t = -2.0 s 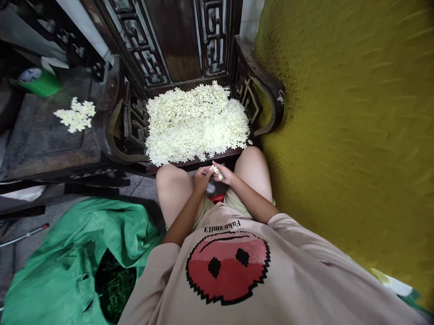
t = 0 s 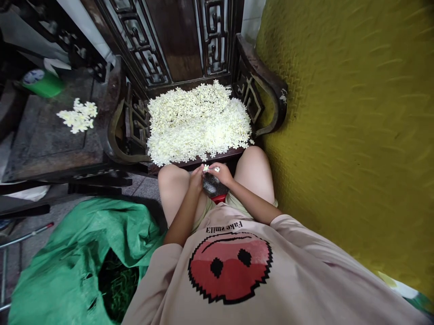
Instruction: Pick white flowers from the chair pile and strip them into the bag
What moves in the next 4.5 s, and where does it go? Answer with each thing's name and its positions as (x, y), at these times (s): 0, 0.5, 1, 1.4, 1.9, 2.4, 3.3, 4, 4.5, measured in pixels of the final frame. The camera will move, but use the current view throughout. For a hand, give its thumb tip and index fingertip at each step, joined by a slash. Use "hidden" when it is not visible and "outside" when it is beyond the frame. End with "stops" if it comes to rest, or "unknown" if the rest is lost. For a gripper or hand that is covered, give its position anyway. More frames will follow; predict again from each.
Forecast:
left hand: (204, 163)/(205, 167) (205, 163)/(207, 170) (199, 162)/(201, 169) (188, 141)/(188, 147) (213, 169)/(212, 165) stops
right hand: (208, 170)/(209, 169) (208, 168)/(209, 171) (215, 158)/(219, 165) (214, 163)/(218, 167) (209, 167)/(210, 167) stops

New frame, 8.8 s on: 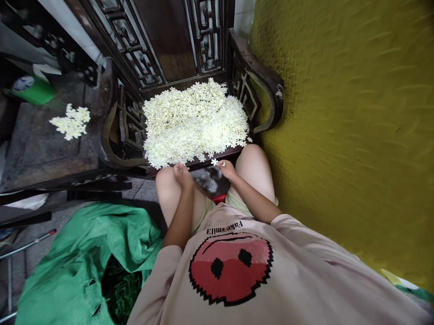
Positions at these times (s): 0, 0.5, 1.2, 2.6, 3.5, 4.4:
small bunch of white flowers: (215, 162) (212, 166) (211, 167) (211, 166) (207, 167) (205, 168)
left hand: (182, 164)/(184, 163) (187, 154)/(181, 150) (211, 170)/(210, 168) (210, 168)/(208, 164) (203, 167)/(201, 162) (200, 166)/(196, 163)
right hand: (216, 164)/(216, 167) (213, 167)/(213, 170) (209, 167)/(211, 171) (210, 165)/(211, 168) (208, 167)/(210, 171) (209, 169)/(208, 172)

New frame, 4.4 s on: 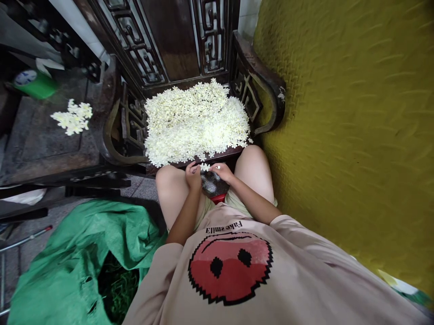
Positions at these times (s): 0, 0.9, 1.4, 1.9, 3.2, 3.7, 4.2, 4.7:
small bunch of white flowers: (205, 167) (208, 167) (208, 166) (218, 170) (212, 169) (208, 168) stops
left hand: (200, 166)/(196, 162) (205, 167)/(205, 166) (208, 166)/(205, 165) (191, 127)/(186, 124) (211, 171)/(211, 172) (206, 165)/(208, 168) (209, 166)/(209, 167) (209, 167)/(209, 166)
right hand: (209, 169)/(209, 171) (207, 168)/(208, 171) (207, 168)/(208, 172) (215, 161)/(212, 167) (212, 160)/(212, 169) (208, 168)/(209, 168) stops

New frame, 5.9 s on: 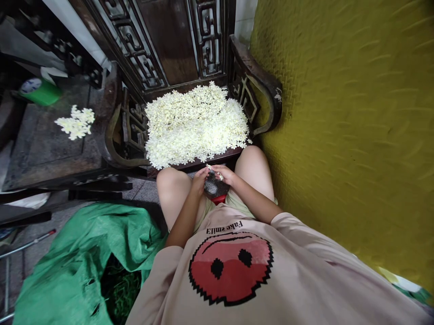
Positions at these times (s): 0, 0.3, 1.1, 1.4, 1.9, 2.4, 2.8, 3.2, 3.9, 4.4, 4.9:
left hand: (209, 167)/(210, 167) (208, 167)/(209, 168) (208, 171)/(208, 172) (207, 170)/(208, 171) (204, 171)/(206, 172) (208, 171)/(209, 172) (207, 168)/(208, 172) (209, 168)/(208, 170) (207, 171)/(206, 174) stops

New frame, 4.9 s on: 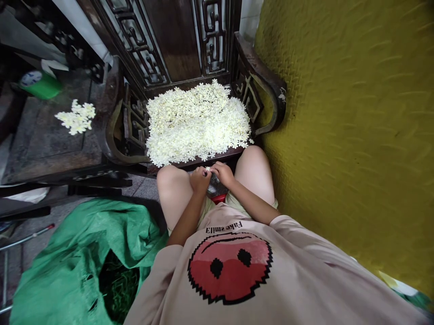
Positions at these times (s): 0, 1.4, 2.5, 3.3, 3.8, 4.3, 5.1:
small bunch of white flowers: (208, 169) (211, 169) (219, 163) (224, 171) (223, 170) (219, 171) (214, 175)
left hand: (207, 172)/(206, 175) (210, 171)/(209, 175) (181, 135)/(181, 136) (206, 151)/(204, 147) (190, 131)/(186, 127) (222, 174)/(221, 168) (210, 177)/(212, 179)
right hand: (211, 168)/(210, 173) (208, 169)/(211, 174) (216, 156)/(217, 163) (216, 158)/(214, 162) (218, 159)/(214, 162) (218, 161)/(209, 164) (213, 172)/(216, 177)

